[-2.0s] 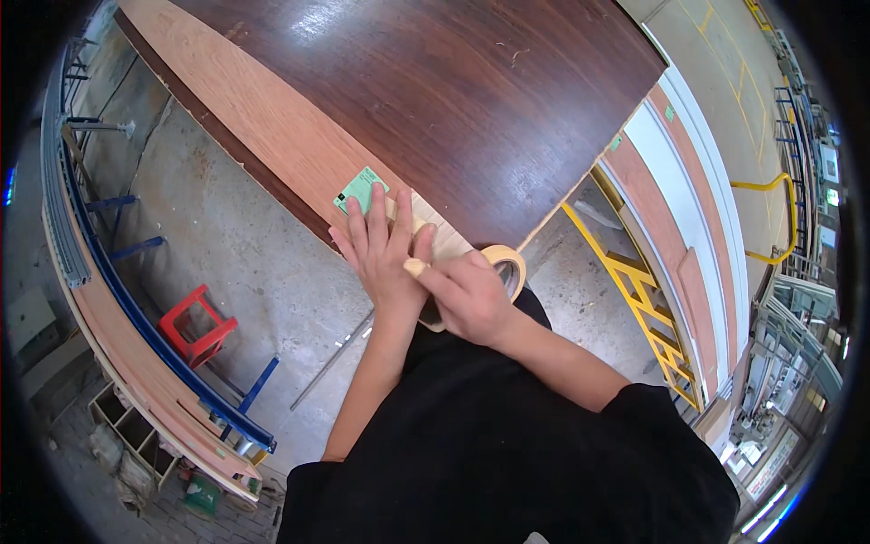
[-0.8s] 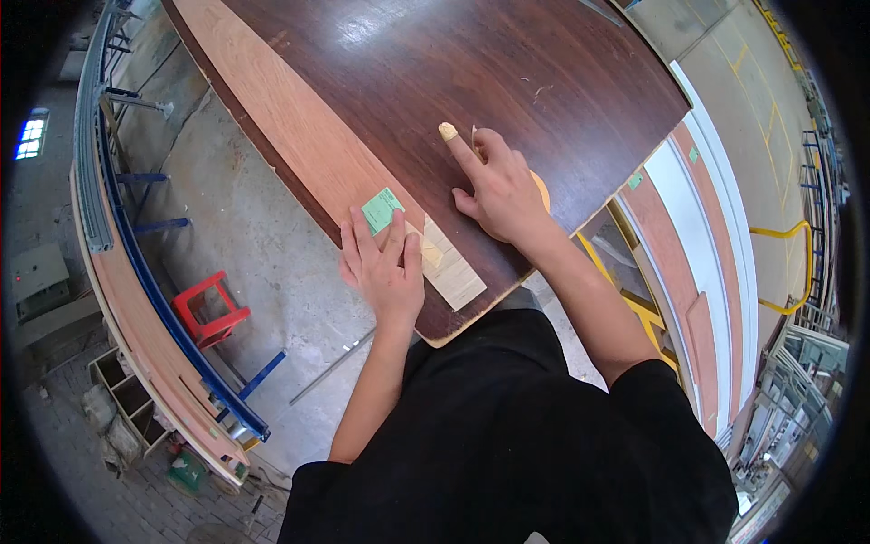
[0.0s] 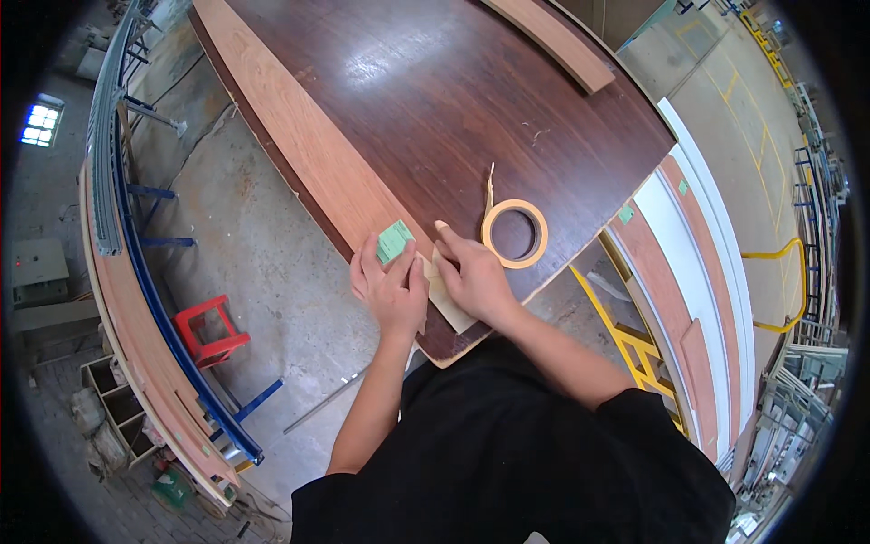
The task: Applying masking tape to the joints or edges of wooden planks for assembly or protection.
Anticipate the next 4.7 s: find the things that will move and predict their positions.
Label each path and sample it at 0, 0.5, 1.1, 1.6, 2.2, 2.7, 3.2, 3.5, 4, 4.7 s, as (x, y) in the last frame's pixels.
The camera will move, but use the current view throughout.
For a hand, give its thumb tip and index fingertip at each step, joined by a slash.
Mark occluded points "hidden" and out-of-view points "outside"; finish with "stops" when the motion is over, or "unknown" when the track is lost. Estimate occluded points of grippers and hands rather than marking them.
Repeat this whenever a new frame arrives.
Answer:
roll of yellow masking tape: (514, 234) (514, 234) (514, 234) (514, 234) (514, 234) (514, 234) (514, 234) (518, 231) (486, 292) (503, 311)
left hand: (418, 263)/(414, 245) (416, 267)/(413, 248) (418, 260)/(415, 246) (410, 255)/(407, 243) (388, 242)/(379, 224) (424, 258)/(381, 207) (397, 250)/(379, 220) (420, 230)/(417, 208) (414, 225)/(427, 211) (406, 249)/(406, 243)
right hand: (445, 262)/(441, 223) (438, 272)/(442, 228) (442, 268)/(442, 225) (436, 270)/(444, 226) (441, 282)/(443, 237) (442, 289)/(447, 241) (480, 286)/(491, 247) (498, 266)/(504, 233) (503, 328)/(507, 278) (517, 333)/(519, 291)

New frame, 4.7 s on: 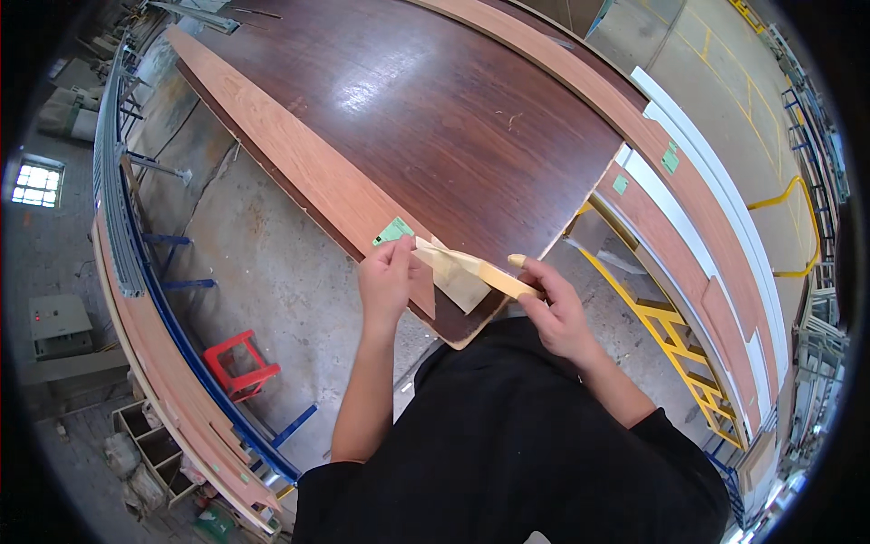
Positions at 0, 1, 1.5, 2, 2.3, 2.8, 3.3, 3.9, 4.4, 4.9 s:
roll of yellow masking tape: (503, 280) (519, 182) stops
stack of long wooden planks with green label: (299, 160) (271, 131) (288, 112) (316, 145) (345, 164) (360, 182) (376, 185) stops
left hand: (408, 241)/(409, 238) (385, 189)/(329, 176) (408, 176)/(353, 157) (390, 204)/(380, 177) (378, 209)/(372, 199) (460, 278)/(434, 247) (446, 278)/(437, 252) (449, 277)/(438, 255) (447, 280)/(439, 257) (453, 284)/(440, 257)
right hand: (520, 299)/(514, 259) (458, 239)/(457, 207) (437, 206)/(421, 224) (439, 223)/(455, 172) (433, 223)/(448, 172) (464, 244)/(462, 196) (489, 286)/(490, 234) (479, 296)/(482, 231) (475, 295)/(483, 232) (470, 290)/(487, 224)

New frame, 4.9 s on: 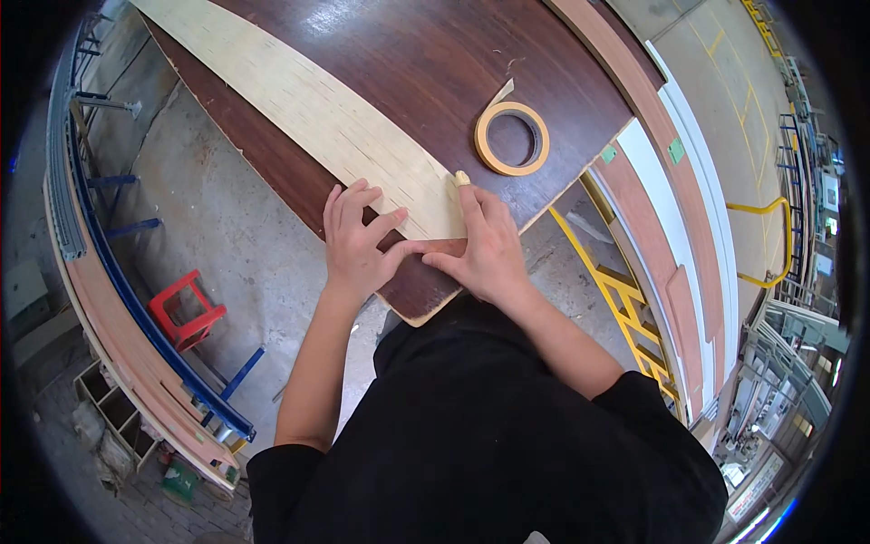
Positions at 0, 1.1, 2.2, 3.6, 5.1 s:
roll of yellow masking tape: (511, 139) (485, 210) (489, 287) (505, 273) (521, 130)
stack of long wooden planks with green label: (324, 120) (308, 105) (318, 117) (329, 128) (324, 119)
left hand: (415, 248)/(403, 216) (419, 235)/(411, 207) (419, 214)/(403, 211) (453, 243)/(420, 212) (416, 203)/(399, 181)
right hand: (435, 258)/(465, 184) (515, 253)/(524, 182) (482, 295)/(486, 263) (468, 308)/(469, 293) (447, 243)/(469, 159)

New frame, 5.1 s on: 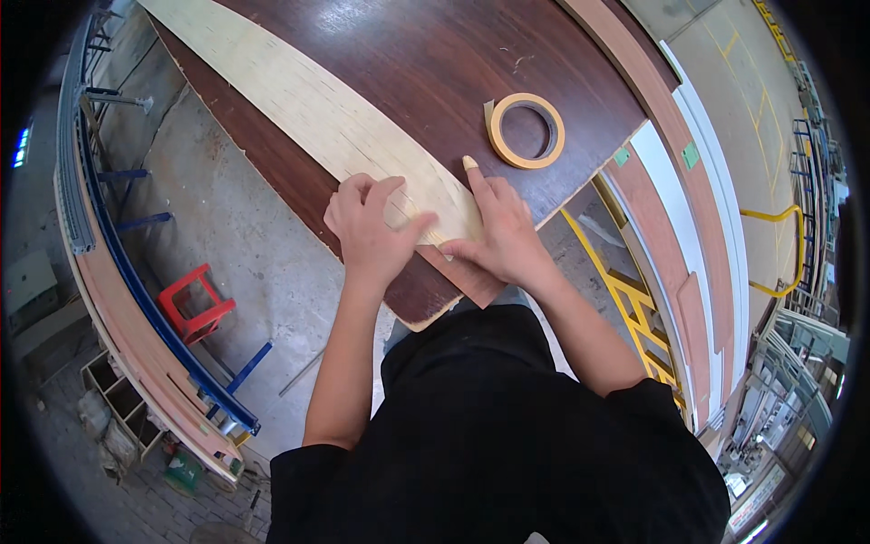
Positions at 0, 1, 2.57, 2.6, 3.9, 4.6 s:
roll of yellow masking tape: (526, 131) (526, 131) (528, 255) (528, 254) (549, 265) (546, 258)
stack of long wooden planks with green label: (324, 120) (322, 122) (340, 130) stops
left hand: (417, 206)/(398, 184) (406, 199)/(398, 183) (416, 241)/(411, 244) (420, 242)/(414, 245) (430, 258)/(434, 233) (463, 290)/(470, 235)
right hand: (448, 248)/(471, 160) (450, 257)/(466, 162) (513, 261)/(500, 210) (514, 261)/(504, 211) (534, 278)/(543, 234) (534, 261)/(551, 228)

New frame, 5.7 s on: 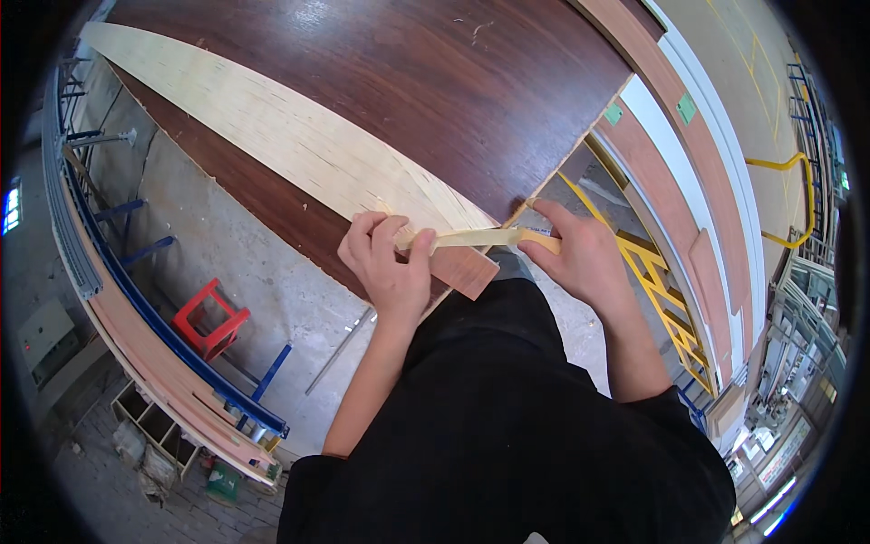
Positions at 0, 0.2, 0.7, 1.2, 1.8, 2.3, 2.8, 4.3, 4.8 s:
roll of yellow masking tape: (538, 241) (538, 242) (533, 232) (522, 232) (512, 247) (492, 276) (488, 302) (447, 328) (475, 333)
stack of long wooden planks with green label: (292, 139) (292, 139) (292, 139) (198, 106) (182, 107) (185, 152) (162, 169) (281, 189) (312, 159)
left hand: (427, 234)/(404, 221) (412, 234)/(405, 222) (411, 261)/(429, 213) (412, 255)/(467, 191) (395, 247)/(457, 199) (393, 294)/(445, 250) (370, 278)/(336, 243) (286, 141)/(254, 143) (341, 101)/(327, 81)
right hand: (528, 247)/(538, 205) (527, 247)/(536, 204) (522, 238)/(531, 197) (521, 237)/(524, 188) (520, 246)/(518, 207) (498, 277)/(507, 230) (483, 298)/(502, 244) (473, 298)/(466, 268) (521, 301)/(499, 296)

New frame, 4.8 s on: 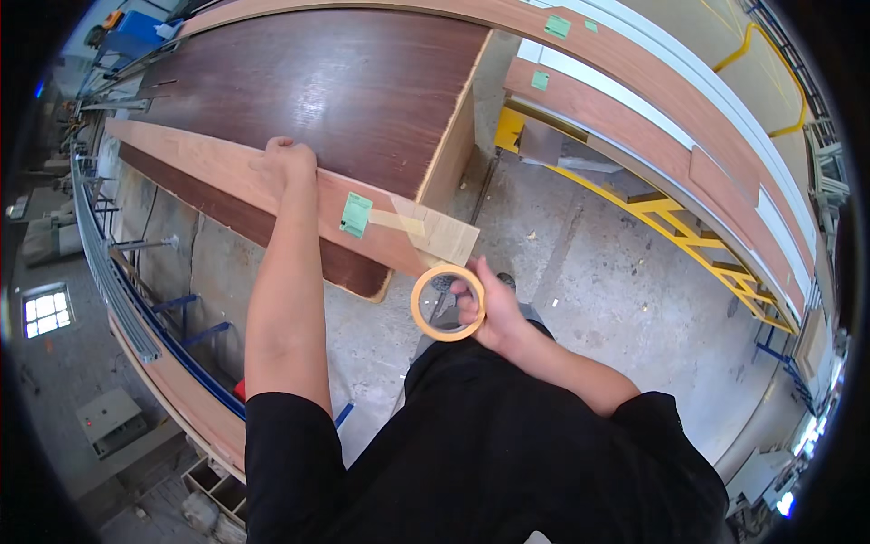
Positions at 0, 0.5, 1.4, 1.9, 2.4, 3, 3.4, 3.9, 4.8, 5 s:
roll of yellow masking tape: (447, 302) (436, 284) (389, 212) (377, 187) (377, 165) (386, 164) (393, 163) (384, 153) (379, 160) (375, 160)
stack of long wooden planks with green label: (265, 181) (273, 179) (274, 191) (292, 196) (298, 195) (294, 192) (297, 196) stops
left hand: (294, 151)/(284, 142) (369, 227)/(371, 198) (384, 187)/(382, 169) (422, 232)/(396, 216) (413, 216)/(389, 213) (406, 208)/(374, 206) (409, 212)/(378, 209) (413, 209)/(379, 209) (407, 205)/(372, 204) (407, 206)/(373, 204)
right hand: (481, 259)/(460, 262) (460, 274)/(434, 279) (380, 202)/(333, 182) (374, 173)/(319, 181) (380, 175)/(346, 180) (400, 191)/(373, 200) (437, 183)/(427, 206) (413, 177)/(383, 188) (410, 193)/(371, 205) (409, 191)/(372, 203)

